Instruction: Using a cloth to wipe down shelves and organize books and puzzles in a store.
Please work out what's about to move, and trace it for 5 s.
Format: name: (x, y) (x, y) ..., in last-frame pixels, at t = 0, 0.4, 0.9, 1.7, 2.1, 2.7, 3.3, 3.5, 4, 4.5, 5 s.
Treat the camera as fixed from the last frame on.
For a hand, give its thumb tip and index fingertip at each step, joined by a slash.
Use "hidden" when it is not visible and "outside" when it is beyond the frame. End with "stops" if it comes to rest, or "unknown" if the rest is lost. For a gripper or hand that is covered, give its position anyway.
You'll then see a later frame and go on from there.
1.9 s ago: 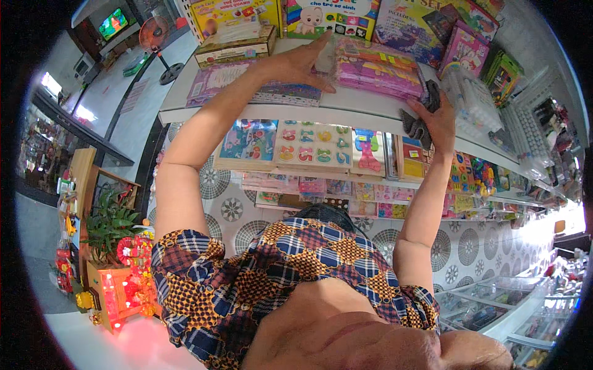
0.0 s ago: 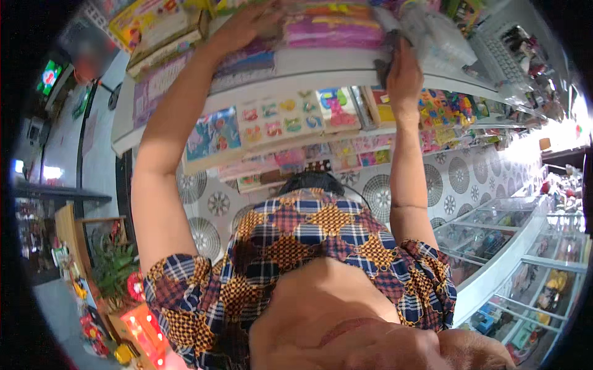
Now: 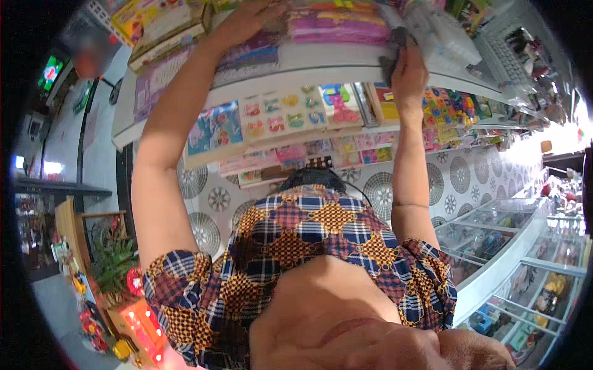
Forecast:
dark gray cloth: (393, 54) (400, 58) (404, 120) (318, 118) (346, 99) (334, 110) (318, 98) (275, 130) (300, 96) (297, 89) (342, 107)
stack of pink wrapped books: (337, 22) (356, 35) stops
wooden 1-20 number puzzle: (283, 114) (283, 114) (283, 114) (283, 114) (283, 114) (291, 115) (274, 119) (284, 115) (286, 123) (282, 121) (224, 122)
wooden 1-20 number puzzle: hidden hidden hidden hidden hidden hidden hidden (331, 97) (331, 97) (331, 97) (306, 103)
left hand: (284, 6)/outside (295, 4)/outside (327, 113)/(341, 94) (317, 127)/(324, 123) (288, 132)/(295, 133) (282, 126)/(288, 128) (272, 135)/(265, 128) (274, 139)/(267, 131) (283, 144)/(274, 133) (275, 143)/(264, 130) (223, 147)/(211, 139)
right hand: (401, 53)/(404, 37) (414, 52)/(418, 42) (419, 123)/(414, 120) (323, 132)/(325, 108) (349, 104)/(351, 96) (334, 115)/(339, 104) (323, 104)/(321, 86) (282, 137)/(263, 126) (301, 106)/(291, 97) (298, 104)/(289, 91) (349, 107)/(340, 92)

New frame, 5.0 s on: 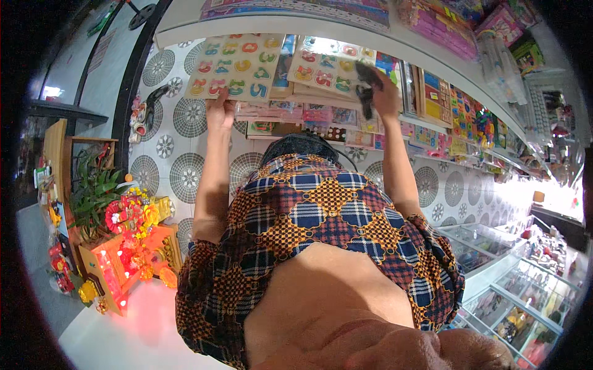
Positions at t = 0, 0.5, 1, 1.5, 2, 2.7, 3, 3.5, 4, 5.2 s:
dark gray cloth: (367, 85) (375, 93) (359, 81) (329, 81) (294, 41) (332, 90) (360, 99) (361, 96) (350, 96) (309, 62)
wooden 1-20 number puzzle: (236, 65) (240, 74) (219, 86) (219, 86) (219, 86) hidden hidden hidden hidden hidden
wooden 1-20 number puzzle: (332, 68) (323, 73) (299, 78) (304, 71) (292, 91) (239, 68) (239, 69) (220, 79) stops
wooden cartoon people puzzle: hidden hidden hidden hidden hidden (332, 61) (326, 63) (305, 73) (277, 67) (282, 89)
left hand: (228, 90)/(218, 79) (234, 98)/(230, 95) (275, 86)/(279, 86) (295, 79)/(298, 75) (272, 110)/(272, 97) (220, 98)/(215, 86) (219, 95)/(216, 86) (223, 109)/(227, 111) (267, 78)/(266, 78) (255, 125)/(253, 114)
right hand: (374, 88)/(369, 70) (379, 91)/(380, 78) (364, 81)/(367, 69) (339, 88)/(333, 70) (304, 51)/(298, 36) (344, 100)/(336, 83) (367, 105)/(363, 91) (367, 98)/(366, 83) (355, 98)/(351, 84) (314, 85)/(302, 66)

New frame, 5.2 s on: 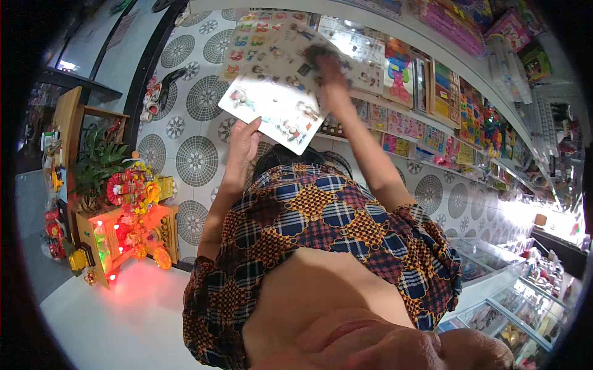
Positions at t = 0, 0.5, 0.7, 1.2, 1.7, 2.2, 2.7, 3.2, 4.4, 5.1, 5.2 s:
dark gray cloth: (320, 58) (359, 94) (365, 106) (351, 111) (346, 113) (363, 91) (273, 76) (272, 118) (342, 112) (376, 85) (327, 83)
wooden cartoon people puzzle: (283, 88) (242, 57) (238, 59) (199, 82) (199, 82) (199, 82) (199, 82) (199, 82) hidden hidden hidden
wooden cartoon people puzzle: (354, 54) (354, 54) (354, 54) (354, 54) (278, 68) (279, 59) (304, 100) (276, 77) (215, 70) stops
wooden 0-20 number puzzle: hidden hidden hidden hidden hidden hidden (324, 39) (324, 39) (324, 39) (304, 73) (315, 81)
left hand: (259, 118)/(258, 106) (228, 86)/(226, 77) (229, 82)/(224, 73) (235, 101)/(241, 106) (273, 80)/(276, 85) (258, 73)/(257, 70) (263, 114)/(264, 94) (244, 109)/(239, 91) (268, 95)/(270, 96) (279, 82)/(279, 74) (282, 88)/(282, 78)
right hand: (323, 82)/(313, 61) (365, 101)/(362, 87) (373, 109)/(372, 96) (357, 112)/(355, 98) (352, 114)/(348, 99) (367, 95)/(373, 83) (296, 85)/(281, 68) (295, 131)/(279, 118) (349, 115)/(344, 101) (370, 94)/(376, 79) (337, 99)/(335, 81)

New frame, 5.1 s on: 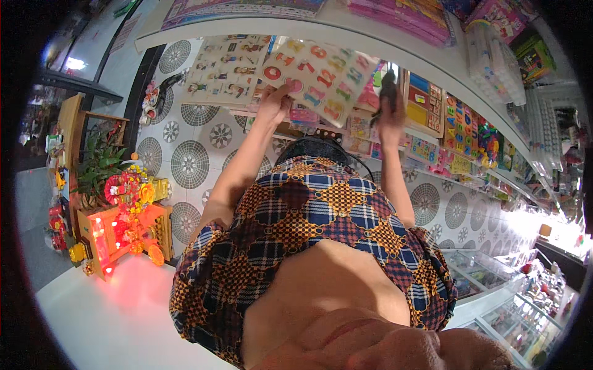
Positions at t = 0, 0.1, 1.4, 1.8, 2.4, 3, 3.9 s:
dark gray cloth: (386, 92) (340, 89) (359, 121) (358, 123) (353, 126) (344, 123) (341, 134)
wooden 0-20 number puzzle: (318, 78) (329, 85) (260, 57) (241, 65) (218, 78) (223, 71) (240, 62)
left hand: (292, 86)/(292, 78) (295, 92)/(295, 81) (234, 75)/(228, 67) (213, 93)/(221, 95) (246, 97)/(258, 99) (221, 105)/(231, 112) (204, 89)/(209, 92)
right hand: (381, 101)/(386, 87) (349, 105)/(348, 87) (367, 124)/(366, 109) (363, 125)/(361, 110) (361, 128)/(358, 114) (349, 124)/(345, 110) (350, 137)/(346, 123)

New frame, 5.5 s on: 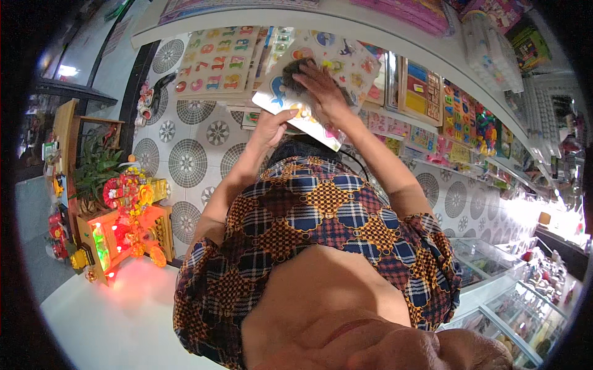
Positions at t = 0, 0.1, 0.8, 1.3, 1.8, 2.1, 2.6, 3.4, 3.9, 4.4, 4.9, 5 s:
dark gray cloth: (301, 75) (312, 55) (341, 111) (348, 122) (341, 119) (338, 123) (347, 124) (341, 88) (392, 78) (315, 118) (351, 118) (364, 125)
wooden sea animal puzzle: (317, 85) (324, 91) (279, 55) (260, 44) (205, 72) (205, 72) (205, 72) (205, 72) (205, 72) (205, 72) hidden hidden
wooden alphabet puzzle: (281, 44) (281, 44) (281, 44) (281, 44) (281, 44) (281, 44) (300, 61) (351, 69) (357, 93) (299, 42) (255, 40) (250, 43)
left hand: (295, 112)/(292, 93) (299, 116)/(295, 97) (255, 88)/(248, 73) (237, 67)/(232, 61) (212, 100)/(219, 98) (268, 104)/(273, 105) (284, 68)/(288, 69) (313, 101)/(314, 94) (321, 129)/(322, 111) (263, 88)/(259, 75) (224, 62)/(221, 57) (216, 69)/(214, 67)
right hand: (316, 92)/(302, 74) (329, 69)/(317, 52) (355, 123)/(345, 106) (356, 128)/(354, 112) (348, 121)/(344, 109) (348, 123)/(341, 112) (354, 125)/(349, 114) (347, 111)/(347, 93) (391, 86)/(394, 71) (336, 131)/(324, 118) (363, 117)/(360, 108) (376, 113)/(372, 108)

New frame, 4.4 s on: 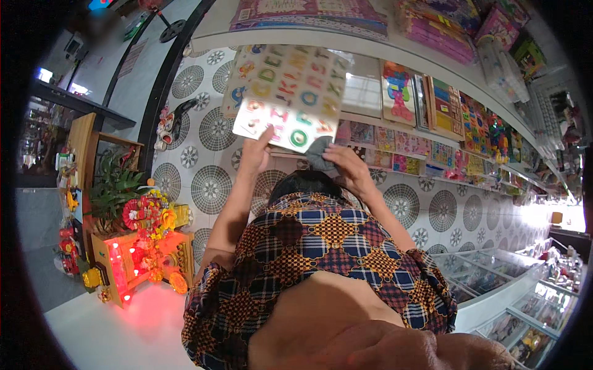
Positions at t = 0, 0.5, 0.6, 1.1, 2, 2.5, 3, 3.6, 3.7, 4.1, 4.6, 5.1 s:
dark gray cloth: (321, 154) (357, 148) (370, 153) (369, 150) (375, 165) (374, 163) (337, 140) (336, 159) (349, 158) (376, 166) (378, 170) (376, 173)
wooden alphabet puzzle: (295, 95) (259, 87) (255, 89) (242, 109) stops
colorful wooden fish puzzle: (398, 92) (398, 92) (398, 92) (398, 92) (358, 106) (356, 111) (351, 124) (351, 129) (350, 126) (317, 102) (271, 102) (258, 108)
colorful wooden child figure puzzle: hidden hidden hidden hidden hidden (389, 108) (389, 108) (389, 108) (389, 108) (389, 108) (389, 108) (318, 107)
left hand: (272, 128)/(267, 114) (233, 101)/(231, 96) (227, 108)/(225, 105) (241, 137)/(235, 131) (342, 118)/(326, 113) (328, 120)/(328, 113) (318, 158)/(320, 131) (323, 160)/(323, 136) (322, 156)/(323, 133) (302, 124)/(301, 113) (260, 130)/(266, 130) (307, 117)/(309, 120)
right hand: (341, 165)/(328, 155) (368, 146)/(366, 137) (381, 140)/(377, 136) (377, 137)/(372, 136) (377, 159)/(376, 158) (383, 152)/(381, 148) (328, 154)/(325, 139) (347, 171)/(341, 159) (357, 173)/(353, 160) (382, 166)/(383, 159) (381, 168)/(383, 160) (379, 171)/(381, 164)

